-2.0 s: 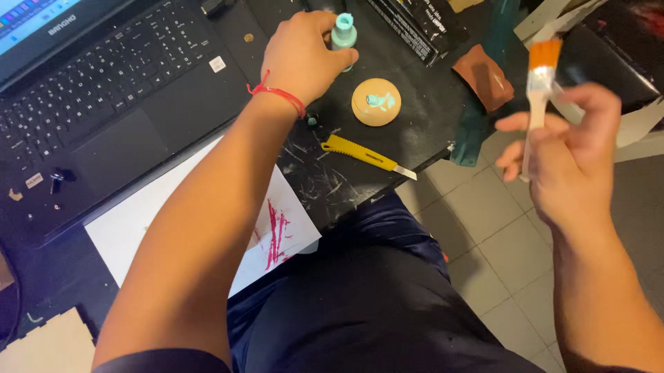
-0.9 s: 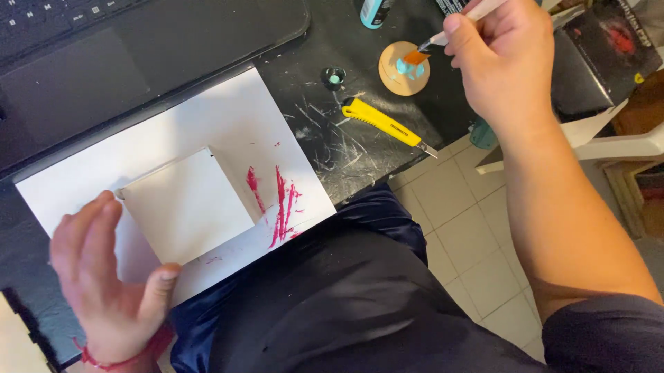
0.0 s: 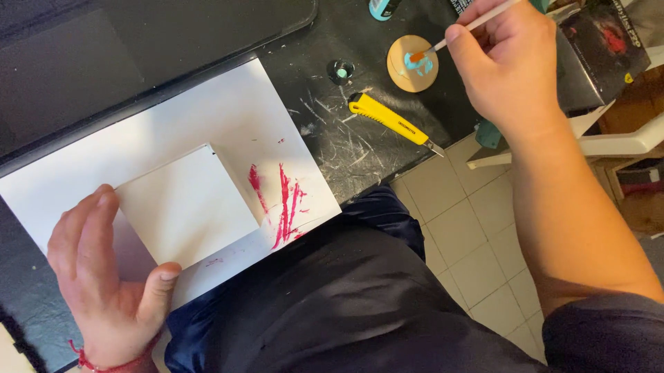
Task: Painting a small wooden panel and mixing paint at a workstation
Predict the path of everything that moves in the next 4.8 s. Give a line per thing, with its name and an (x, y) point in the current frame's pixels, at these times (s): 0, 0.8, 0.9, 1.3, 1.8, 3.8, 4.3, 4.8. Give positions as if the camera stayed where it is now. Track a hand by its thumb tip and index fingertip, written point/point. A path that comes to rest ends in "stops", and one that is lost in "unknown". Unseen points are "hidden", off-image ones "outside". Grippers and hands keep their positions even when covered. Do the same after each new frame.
flat paintbrush with orange bristles: (469, 27) (495, 19) (492, 16) (498, 11) (458, 74) (205, 203) outside (485, 25)
round wooden palette disc: (412, 63) (428, 55) stops
left hand: (170, 272)/(108, 197) (169, 273)/(105, 198) (171, 270)/(106, 196) (173, 271)/(106, 193) (216, 269)/(114, 184) (219, 268)/(102, 183) (214, 285)/(115, 178) (211, 279)/(112, 183)
right hand: (455, 29)/(460, 34) (481, 14)/(486, 15) (485, 6)/(489, 15) outside/(511, 22) (502, 77)/(483, 70) (196, 220)/(191, 206) outside (495, 21)/(483, 20)

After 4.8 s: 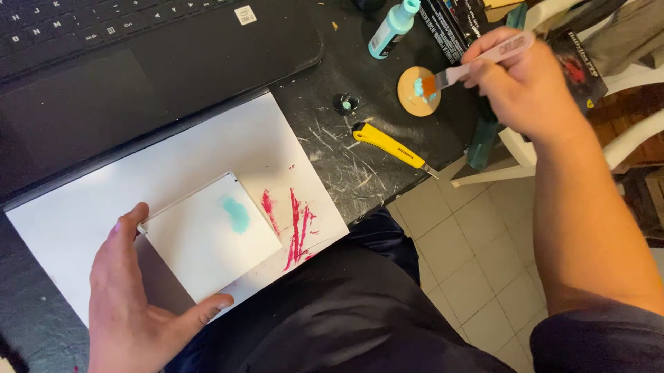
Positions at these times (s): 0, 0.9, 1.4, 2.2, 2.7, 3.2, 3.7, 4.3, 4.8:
flat paintbrush with orange bristles: (472, 66) (479, 66) (482, 64) (476, 69) (541, 36) (451, 159) (248, 251) (248, 236) (242, 204)
small white wooden box: (211, 238) (212, 232) (212, 232) (212, 232) (212, 232) (212, 232) (211, 235) (193, 241) (198, 241)
left hand: (226, 304)/(135, 211) (369, 287)/(357, 248) (481, 189)/(456, 119) (468, 190)/(446, 123) (470, 192)/(461, 124) (278, 320)/(230, 265) (235, 293)/(131, 216) (223, 289)/(115, 227) (227, 289)/(117, 225)
right hand: (481, 63)/(470, 61) (484, 60)/(476, 60) (484, 60)/(479, 62) (477, 67)/(473, 67) (559, 8)/(542, 36) (512, 144)/(481, 136) (253, 273)/(232, 254) (245, 248)/(235, 233) (240, 225)/(225, 213)

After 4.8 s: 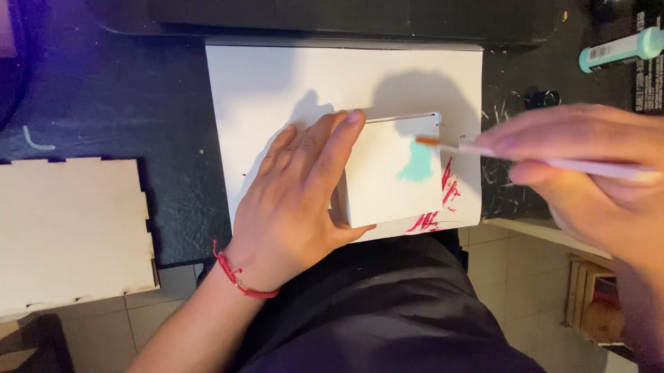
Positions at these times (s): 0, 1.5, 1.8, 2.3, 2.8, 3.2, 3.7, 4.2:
flat paintbrush with orange bristles: (529, 157) (481, 186) (475, 124) (466, 180) (517, 154) (517, 165) (508, 192) (515, 248)
right hand: (505, 177)/(488, 158) (459, 197)/(449, 177) (462, 136)/(455, 125) (447, 191)/(454, 175) (490, 153)/(493, 145) (502, 175)/(497, 157) (491, 190)/(478, 183) (500, 262)/(485, 241)

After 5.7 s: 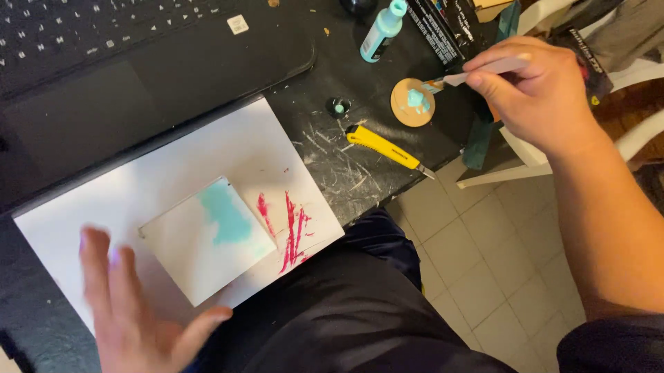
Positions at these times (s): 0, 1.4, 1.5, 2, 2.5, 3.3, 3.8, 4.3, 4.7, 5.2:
flat paintbrush with orange bristles: (472, 74) (469, 65) (452, 78) (574, 92) (380, 201) (212, 260) (228, 209) (200, 207) (166, 206) (158, 221)
small white wooden box: (207, 241) (207, 241) (207, 241) (207, 241) (207, 241) (202, 244) (199, 245) stops
left hand: (213, 306)/(129, 249) (457, 194)/(440, 129) (455, 194)/(440, 130) (439, 255)/(432, 221) (221, 327)/(108, 245) (220, 307)/(102, 240) (218, 310)/(101, 242) (216, 311)/(102, 240) (215, 312)/(98, 242) (216, 312)/(89, 246)
right hand: (466, 75)/(468, 73) (451, 69)/(461, 74) (445, 76)/(453, 83) (611, 84)/(600, 88) (393, 212)/(378, 203) (211, 272)/(200, 263) (220, 228)/(212, 221) (194, 220)/(191, 211) (161, 217)/(167, 209) (157, 238)/(163, 230)

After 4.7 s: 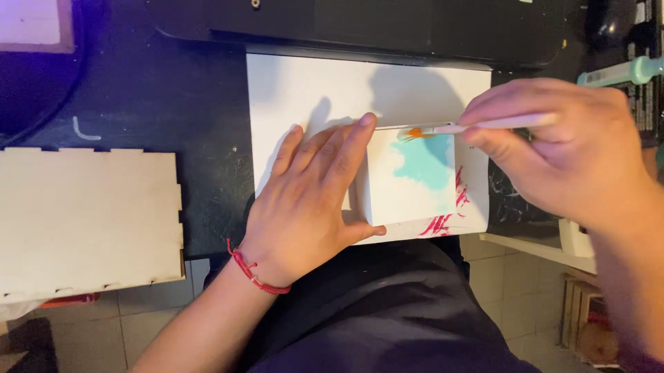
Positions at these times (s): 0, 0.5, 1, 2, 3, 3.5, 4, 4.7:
flat paintbrush with orange bristles: (477, 125) (472, 135) (483, 134) (531, 139) (447, 76) (435, 97) (455, 106) (543, 110)
left hand: (377, 238)/(368, 122) (375, 239)/(362, 121) (372, 240)/(357, 120) (374, 239)/(357, 120) (374, 239)/(351, 115) (372, 235)/(350, 116) (372, 230)/(355, 118) (374, 230)/(359, 121)
right hand: (464, 133)/(467, 128) (460, 150)/(459, 145) (474, 145)/(473, 139) (505, 144)/(497, 146) (445, 83)/(447, 79) (431, 106)/(432, 98) (448, 113)/(451, 112) (513, 129)/(507, 121)

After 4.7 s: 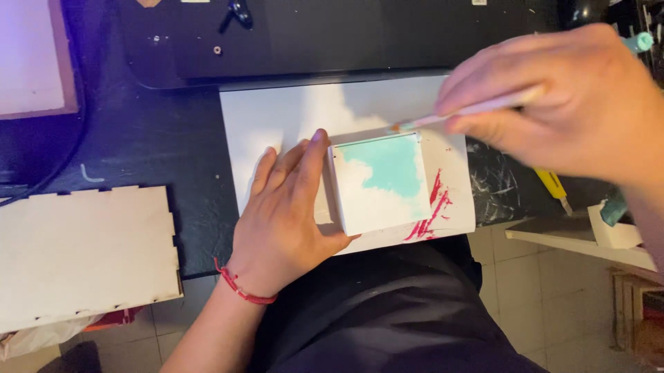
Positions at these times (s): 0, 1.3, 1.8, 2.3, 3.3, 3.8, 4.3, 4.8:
flat paintbrush with orange bristles: (467, 110) (517, 186) (516, 164) (474, 171) (405, 188) outside outside outside
round wooden palette disc: (585, 133) (585, 133) (585, 133) (585, 133) (585, 133) (585, 133) (621, 130) (603, 136)
left hand: (352, 237)/(316, 138) (352, 236)/(320, 133) (353, 236)/(320, 132) (359, 233)/(319, 133) (357, 244)/(323, 132) (361, 245)/(324, 141) (354, 243)/(320, 133) (348, 240)/(335, 133)
right hand: (442, 131)/(439, 124) (516, 205)/(511, 199) (503, 169)/(514, 169) (456, 185)/(457, 171) (381, 197)/(387, 190) outside outside outside

